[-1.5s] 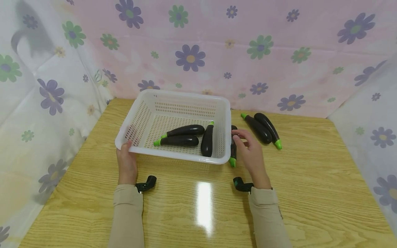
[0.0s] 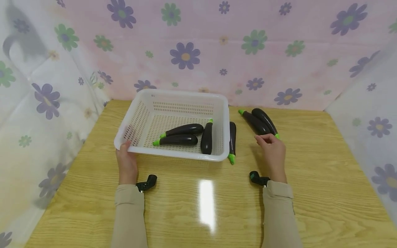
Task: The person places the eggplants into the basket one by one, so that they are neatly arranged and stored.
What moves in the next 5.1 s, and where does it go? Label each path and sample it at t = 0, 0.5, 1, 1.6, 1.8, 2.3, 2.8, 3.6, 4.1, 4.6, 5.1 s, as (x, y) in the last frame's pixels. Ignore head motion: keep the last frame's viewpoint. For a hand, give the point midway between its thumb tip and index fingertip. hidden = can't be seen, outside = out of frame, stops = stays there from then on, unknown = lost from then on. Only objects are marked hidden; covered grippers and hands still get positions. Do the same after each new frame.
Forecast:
dark purple eggplant with green stem: (233, 141) (233, 141) (233, 141) (239, 144) (242, 147) (245, 147) (250, 147) (251, 145) (252, 144) (254, 144) (256, 144)
right hand: (261, 138) (254, 137) (239, 137) (249, 141) (252, 145) (251, 142) (255, 140) (255, 140) (256, 137) (260, 133) (261, 129)

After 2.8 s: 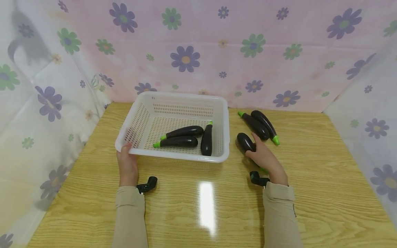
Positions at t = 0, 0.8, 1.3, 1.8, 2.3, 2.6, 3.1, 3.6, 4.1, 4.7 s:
dark purple eggplant with green stem: (249, 148) (251, 146) (252, 144) (255, 144) (256, 144) (256, 144) (255, 143) (255, 142) (256, 142) (258, 139)
right hand: (255, 142) (254, 141) (255, 139) (259, 134) (260, 131) (260, 131) (258, 132) (259, 132) (263, 130) (269, 124)

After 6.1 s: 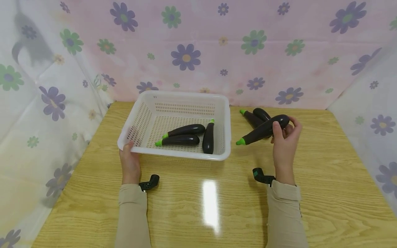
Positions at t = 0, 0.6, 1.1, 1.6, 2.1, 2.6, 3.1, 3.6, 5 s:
dark purple eggplant with green stem: (264, 130) (268, 124) (258, 120) (253, 120) (249, 119) (239, 119) (231, 119) (225, 119) (196, 116)
right hand: (286, 120) (295, 117) (283, 117) (276, 118) (270, 118) (260, 119) (251, 120) (245, 122) (254, 122)

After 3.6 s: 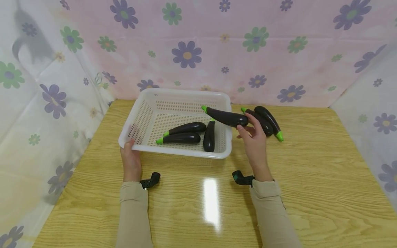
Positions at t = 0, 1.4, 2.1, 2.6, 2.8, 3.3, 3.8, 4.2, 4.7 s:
dark purple eggplant with green stem: (226, 117) (197, 114) stops
right hand: (246, 120) (255, 120) (266, 127) (279, 130) (278, 130) (273, 129) stops

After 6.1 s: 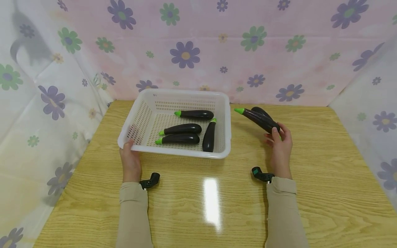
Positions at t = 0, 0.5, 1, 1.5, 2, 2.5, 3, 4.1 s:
dark purple eggplant with green stem: (259, 120) (261, 116) (261, 114) (256, 114) (249, 112) (235, 116) (225, 118) (201, 121)
right hand: (281, 126) (282, 124) (281, 122) (278, 121) (272, 119) (258, 119) (248, 120) (236, 121)

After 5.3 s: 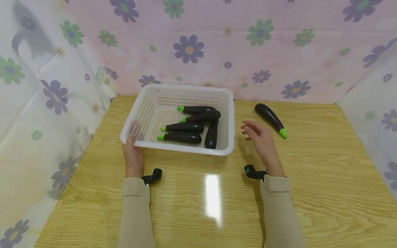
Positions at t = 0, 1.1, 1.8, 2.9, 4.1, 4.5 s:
right hand: (249, 124) (281, 124) (290, 126) (289, 129) (295, 131) (294, 132)

